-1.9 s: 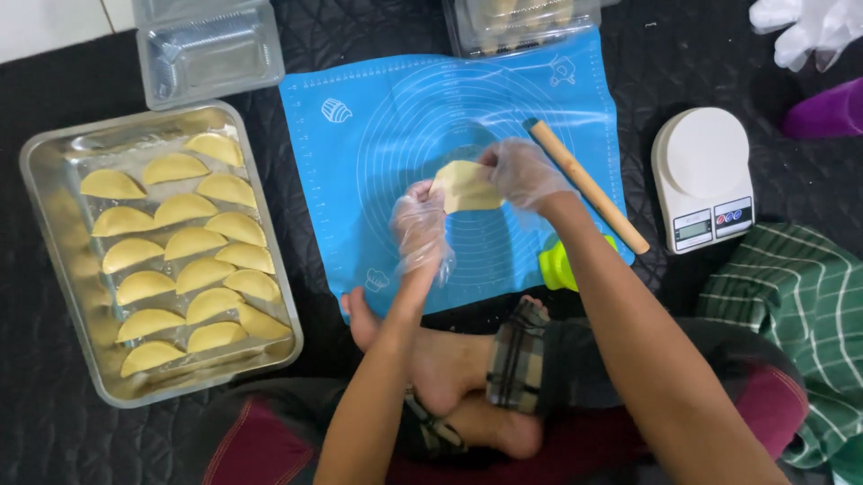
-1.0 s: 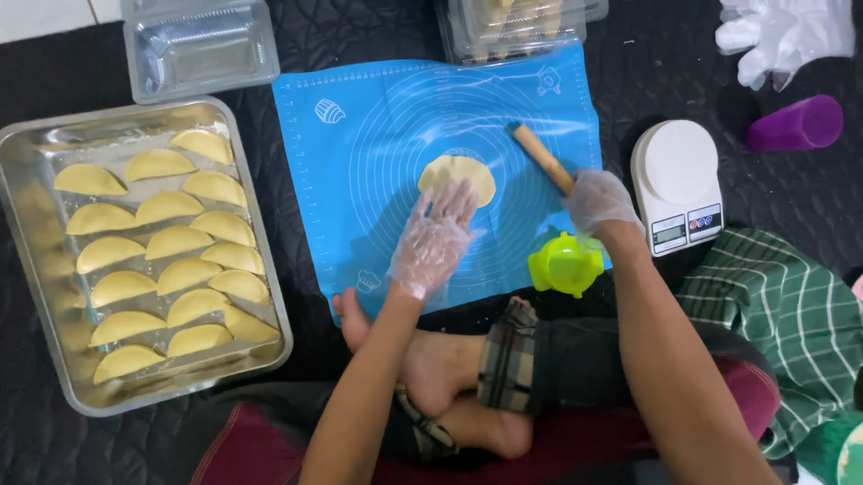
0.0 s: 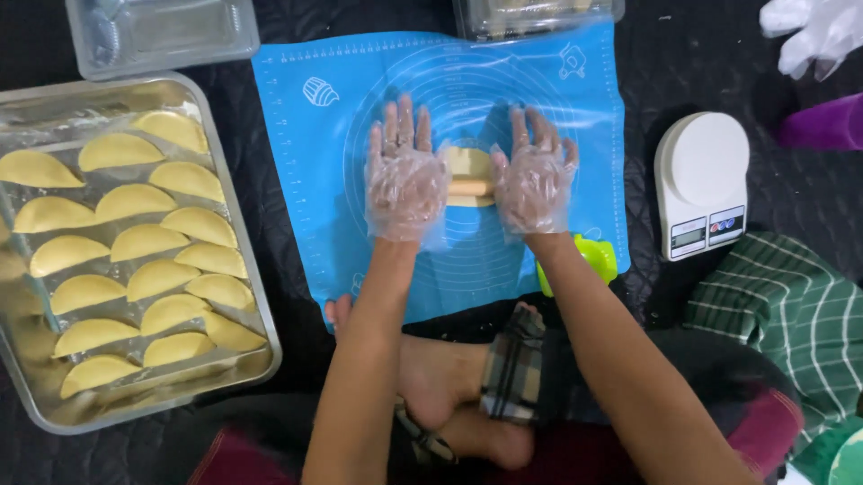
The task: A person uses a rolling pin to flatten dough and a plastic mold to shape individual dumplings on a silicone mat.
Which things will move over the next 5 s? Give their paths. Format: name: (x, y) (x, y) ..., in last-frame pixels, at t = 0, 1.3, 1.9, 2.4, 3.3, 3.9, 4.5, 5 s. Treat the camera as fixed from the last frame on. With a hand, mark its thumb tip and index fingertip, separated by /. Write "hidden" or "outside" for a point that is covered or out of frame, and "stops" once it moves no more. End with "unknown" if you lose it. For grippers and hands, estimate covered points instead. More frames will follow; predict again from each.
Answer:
wooden rolling pin: (469, 189) (475, 142) (475, 133) (474, 123) (475, 106) (475, 104) (485, 126) (473, 142)
left hand: (450, 145)/(429, 103) (438, 77)/(423, 23) (434, 63)/(423, 11) (444, 62)/(439, 11) (443, 43)/outside (438, 25)/outside (445, 64)/(427, 13) (447, 96)/(420, 48)
right hand: (495, 153)/(519, 107) (525, 73)/(540, 38) (531, 63)/(537, 34) (532, 47)/(532, 31) (548, 33)/(535, 49) (557, 38)/(535, 58) (574, 62)/(551, 69) (532, 99)/(541, 74)

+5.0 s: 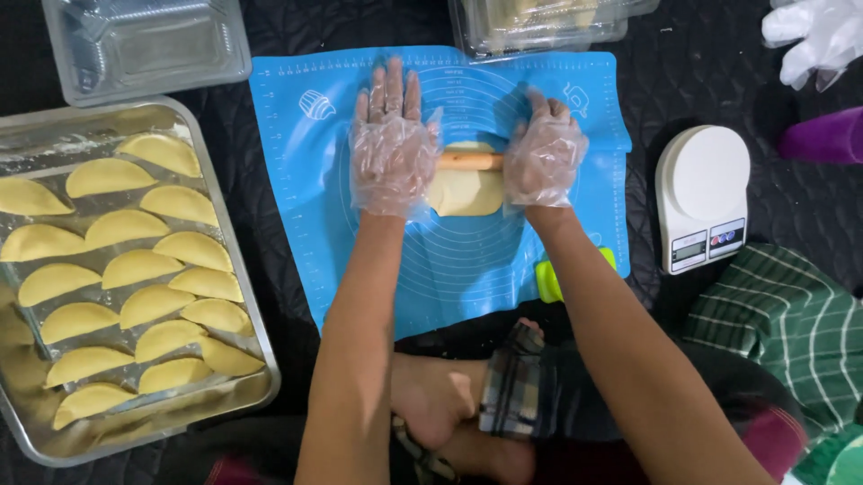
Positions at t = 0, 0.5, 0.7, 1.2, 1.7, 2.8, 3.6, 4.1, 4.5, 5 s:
wooden rolling pin: (468, 160) (469, 177) (466, 184) (466, 199) (466, 203) (466, 216) (464, 220) (463, 222) (461, 227) (462, 234)
left hand: (441, 115)/(413, 66) (436, 155)/(412, 110) (438, 176)/(415, 134) (436, 205)/(424, 171) (419, 214)/(422, 184) (442, 228)/(425, 196) (442, 230)/(425, 200) (440, 234)/(423, 205) (439, 238)/(423, 209) (438, 252)/(423, 222)
right hand: (528, 116)/(538, 90) (518, 156)/(532, 115) (518, 168)/(536, 125) (514, 194)/(528, 156) (508, 201)/(517, 161) (508, 216)/(522, 177) (504, 248)/(524, 190) (513, 260)/(522, 194) (513, 267)/(521, 203) (511, 275)/(523, 213)

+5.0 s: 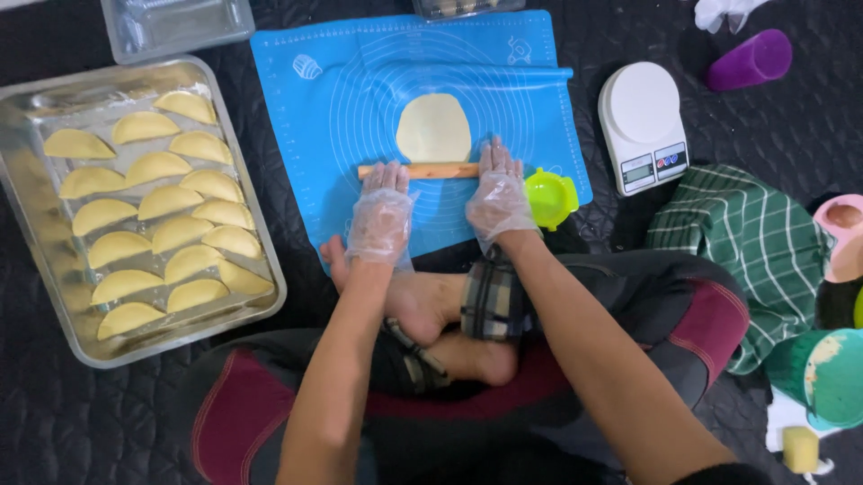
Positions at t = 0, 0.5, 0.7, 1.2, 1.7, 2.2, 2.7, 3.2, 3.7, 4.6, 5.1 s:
wooden rolling pin: (440, 171) (441, 164) (440, 160) (438, 148) (440, 137) (438, 125) (440, 111) (439, 103) (437, 93) (438, 83) (436, 86)
left hand: (422, 196)/(406, 165) (413, 182)/(403, 151) (413, 174)/(404, 142) (422, 144)/(402, 118) (413, 128)/(401, 93) (413, 101)/(397, 67) (409, 69)/(396, 35) (406, 52)/(388, 13) (401, 29)/outside (397, 6)/outside (400, 8)/outside
right hand: (482, 199)/(487, 144) (465, 176)/(487, 134) (461, 159)/(488, 124) (466, 136)/(484, 104) (466, 116)/(484, 77) (466, 96)/(491, 50) (471, 69)/(496, 25) (473, 47)/(506, 11) (479, 29)/outside (518, 14)/outside (509, 16)/(543, 1)

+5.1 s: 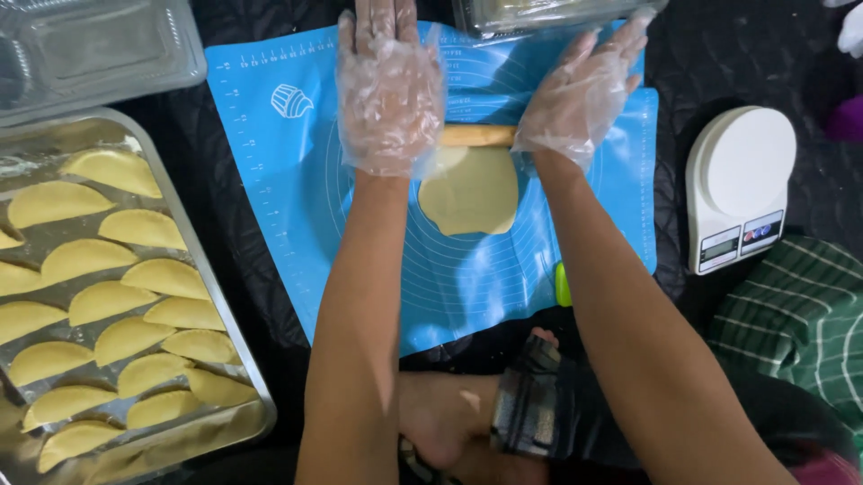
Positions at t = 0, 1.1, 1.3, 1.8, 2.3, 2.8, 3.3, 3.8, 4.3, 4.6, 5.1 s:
wooden rolling pin: (477, 136) (483, 187) (486, 197) (485, 213) (482, 220) (480, 224) (481, 230) (486, 230) (490, 206) (491, 186) (492, 155)
left hand: (437, 28)/outside (458, 151)/(419, 101) (456, 185)/(426, 135) (456, 233)/(447, 198) (462, 237)/(445, 206) (459, 240)/(441, 209) (460, 258)/(443, 228) (461, 264)/(450, 229) (456, 206)/(446, 164) (453, 174)/(442, 121) (454, 104)/(437, 47)
right hand: (595, 37)/(648, 15) (552, 137)/(605, 90) (555, 170)/(601, 117) (548, 203)/(580, 161) (548, 217)/(572, 182) (546, 225)/(571, 193) (548, 235)/(575, 202) (543, 217)/(573, 184) (552, 172)/(598, 124) (555, 130)/(612, 87) (584, 70)/(643, 38)

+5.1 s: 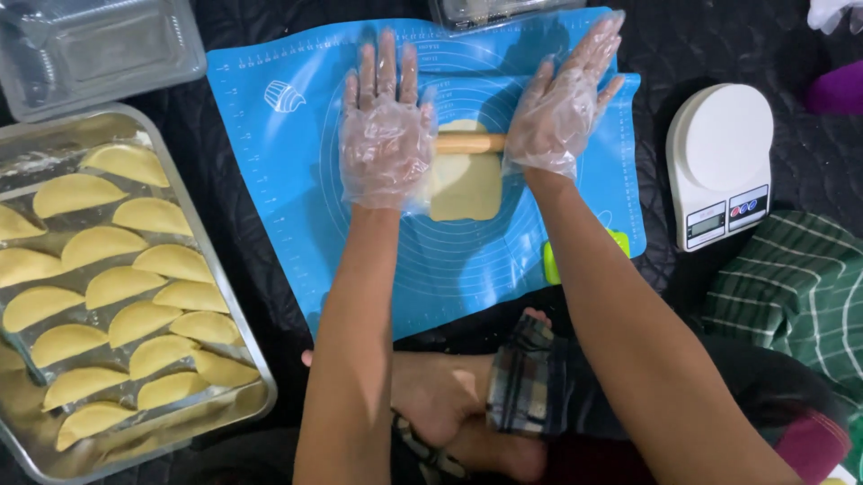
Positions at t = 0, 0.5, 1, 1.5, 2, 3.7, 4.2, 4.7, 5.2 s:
flat piece of dough: (462, 171) (462, 171) (462, 171) (462, 171) (462, 171) (462, 171) (462, 171) (453, 168) (440, 164)
wooden rolling pin: (469, 143) (467, 117) (467, 144) (463, 214) (428, 238) (351, 253) (342, 217) stops
lime green plastic dumpling mold: (583, 256) (583, 256) (583, 256) (583, 256) (583, 256) (583, 256) (588, 272) (570, 260) (559, 236)
left hand: (428, 95)/(409, 42) (412, 39)/outside (422, 103)/(386, 48) (419, 237)/(415, 212) (373, 299)/(367, 285) (389, 339)/(382, 268) (415, 200)/(403, 187) (417, 141)/(400, 140) (411, 139)/(393, 143)
right hand: (553, 58)/(604, 24) (581, 20)/outside (551, 67)/(608, 32) (517, 217)/(534, 178) (555, 301)/(572, 247) (669, 289)/(669, 259) (594, 226)/(600, 206) (575, 201)/(577, 186) (569, 196)/(570, 179)

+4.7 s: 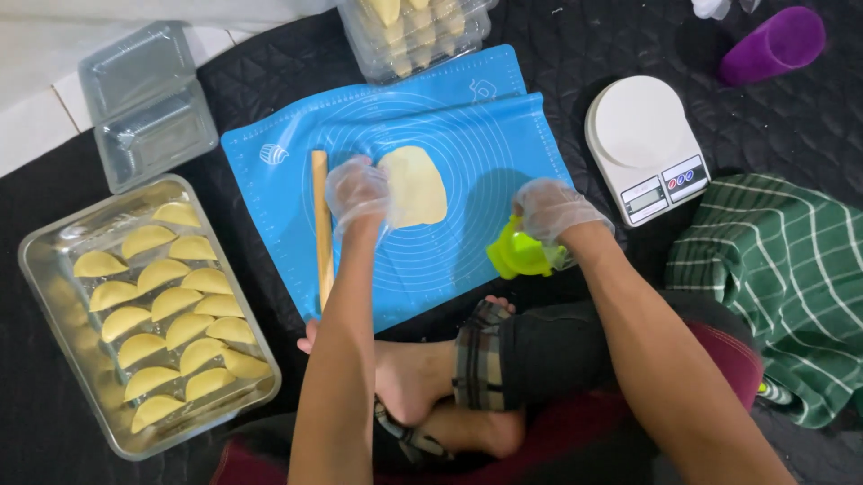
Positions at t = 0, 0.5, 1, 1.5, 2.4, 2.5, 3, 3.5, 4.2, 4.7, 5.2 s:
flat piece of dough: (411, 186) (413, 189) (423, 200) (431, 215) (464, 218) (483, 219) (504, 190) (499, 192) (494, 205) (494, 208) (495, 212)
lime green plastic dumpling mold: (523, 248) (503, 226) (486, 228) stops
left hand: (382, 171)/(371, 173) (389, 173)/(377, 179) (412, 194)/(417, 195) (422, 209)/(426, 209) (443, 198)/(445, 180) (465, 196)/(467, 188) (490, 202)/(491, 197) (487, 206)/(484, 201) (471, 221)/(470, 209) (468, 228)/(467, 224) (478, 223)/(465, 224)
right hand: (519, 197)/(523, 185) (515, 194)/(516, 181) (470, 196)/(482, 154) (443, 211)/(444, 205) (483, 212)/(480, 202) (504, 207)/(502, 194) (533, 206)/(534, 211) (522, 193)/(522, 199) (503, 232)/(504, 230) (499, 239)/(502, 237) (487, 254)/(490, 245)

